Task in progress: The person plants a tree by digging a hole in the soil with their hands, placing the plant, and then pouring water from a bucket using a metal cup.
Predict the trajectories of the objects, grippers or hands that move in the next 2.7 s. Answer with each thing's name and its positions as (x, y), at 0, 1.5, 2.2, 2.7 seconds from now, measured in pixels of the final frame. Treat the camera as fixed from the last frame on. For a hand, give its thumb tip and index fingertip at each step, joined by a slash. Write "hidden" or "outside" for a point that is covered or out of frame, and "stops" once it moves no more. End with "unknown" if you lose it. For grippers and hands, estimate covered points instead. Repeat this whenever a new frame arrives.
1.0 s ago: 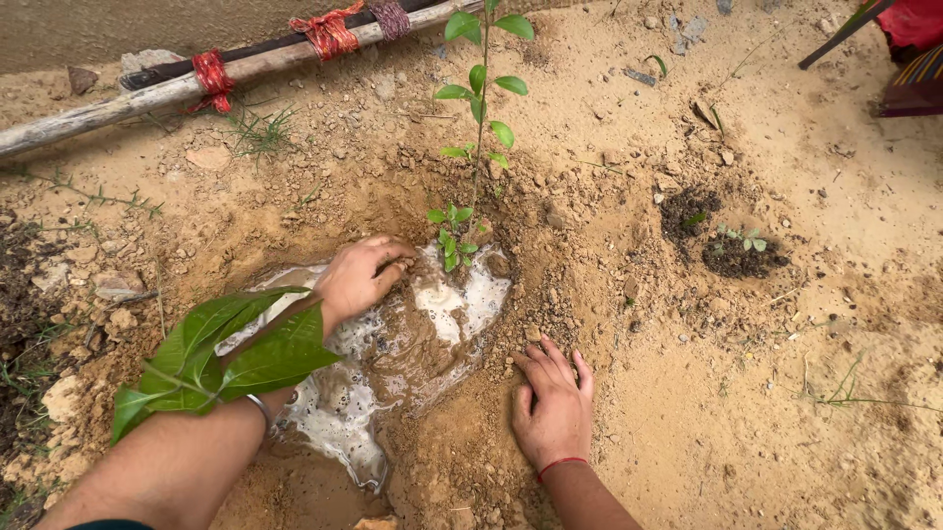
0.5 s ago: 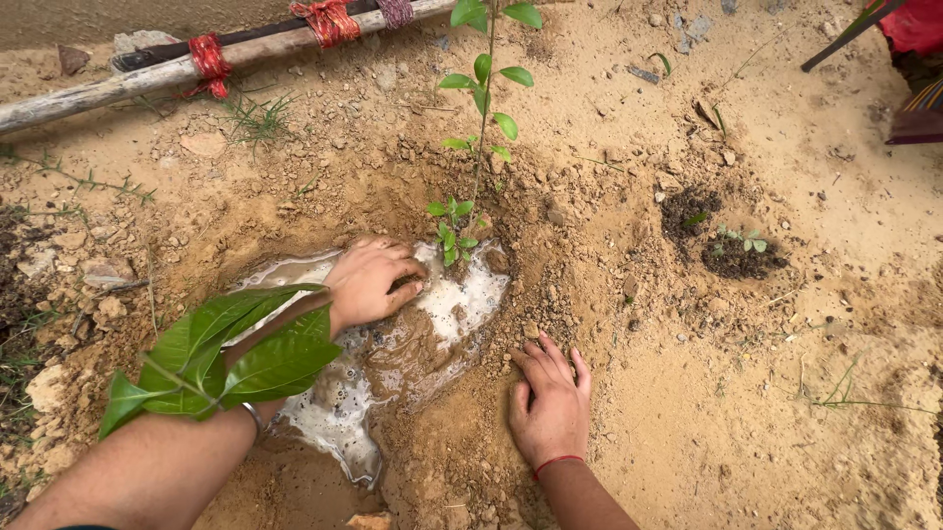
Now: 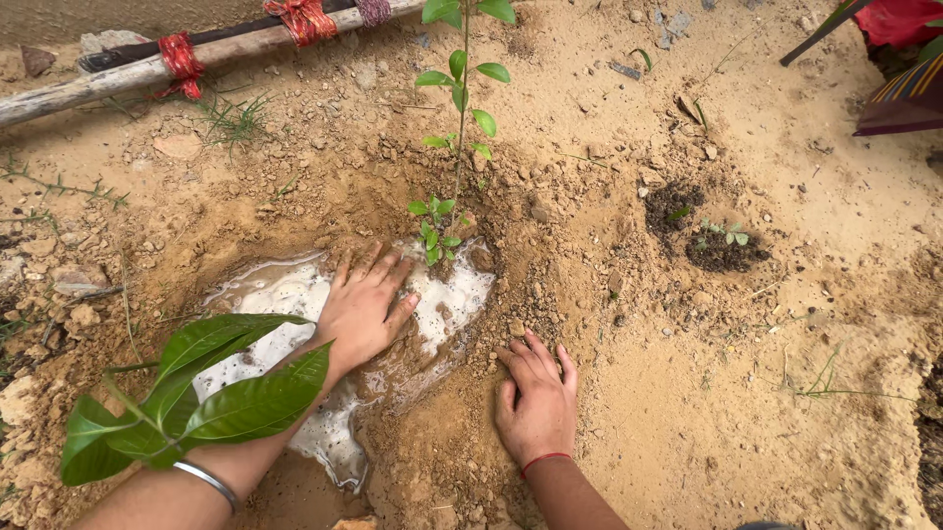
left hand: (418, 297)/(407, 254) (483, 437)/(469, 375) (484, 435)/(468, 381) (486, 433)/(471, 373)
right hand: (512, 379)/(502, 351) (487, 371)/(486, 338) (417, 316)/(410, 293) (517, 324)/(510, 304)

